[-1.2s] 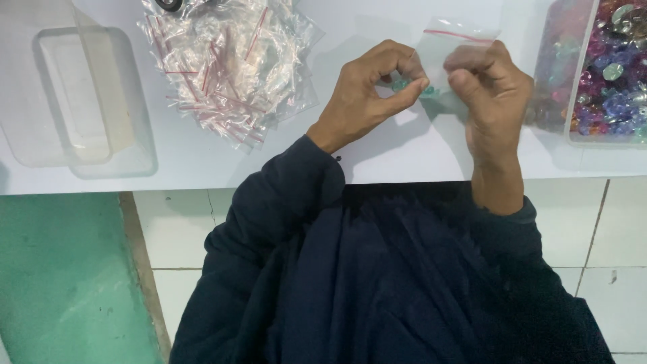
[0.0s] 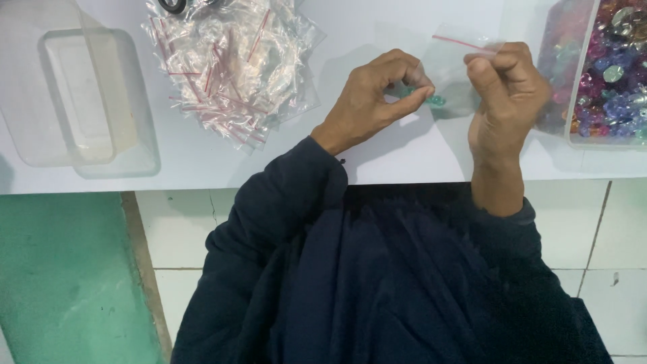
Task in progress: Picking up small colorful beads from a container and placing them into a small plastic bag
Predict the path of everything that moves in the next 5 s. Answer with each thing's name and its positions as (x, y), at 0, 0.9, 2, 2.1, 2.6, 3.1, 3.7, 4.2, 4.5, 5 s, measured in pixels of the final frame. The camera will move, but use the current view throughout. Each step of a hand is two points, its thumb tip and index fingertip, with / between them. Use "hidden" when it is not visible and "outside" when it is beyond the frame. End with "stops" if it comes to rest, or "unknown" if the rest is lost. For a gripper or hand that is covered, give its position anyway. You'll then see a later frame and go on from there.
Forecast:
small clear zip bag with green beads: (452, 71) (461, 58) (435, 77) (437, 75) (433, 72) (437, 74) (435, 78) (425, 84) stops
left hand: (430, 92)/(422, 97) (415, 71)/(417, 68) (418, 73)/(416, 73) (419, 76)/(416, 77) (413, 66)/(415, 66) (417, 70)/(418, 72) (417, 73)/(415, 75) (427, 81)/(427, 83) (428, 86)/(424, 75) (423, 81)/(426, 81)
right hand: (473, 59)/(474, 68) (458, 65)/(462, 66) (433, 85)/(435, 82) (440, 78)/(440, 76) (454, 71)/(455, 68) (469, 64)/(468, 67) (470, 69)/(463, 69) (454, 74)/(456, 77) (452, 73)/(455, 81) (448, 75)/(453, 81)

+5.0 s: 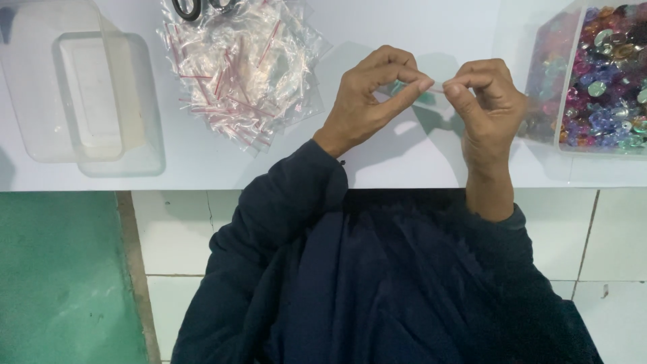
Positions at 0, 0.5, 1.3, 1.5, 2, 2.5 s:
left hand: (426, 87)/(428, 87) (431, 91)/(437, 91) (424, 81)/(433, 76) (416, 74)/(424, 70) (408, 66)/(412, 72) (411, 69)/(412, 75)
right hand: (448, 84)/(452, 89) (422, 94)/(421, 90) (396, 109)/(409, 85) (394, 110)/(397, 105) (405, 105)/(407, 110) (397, 111)/(400, 111)

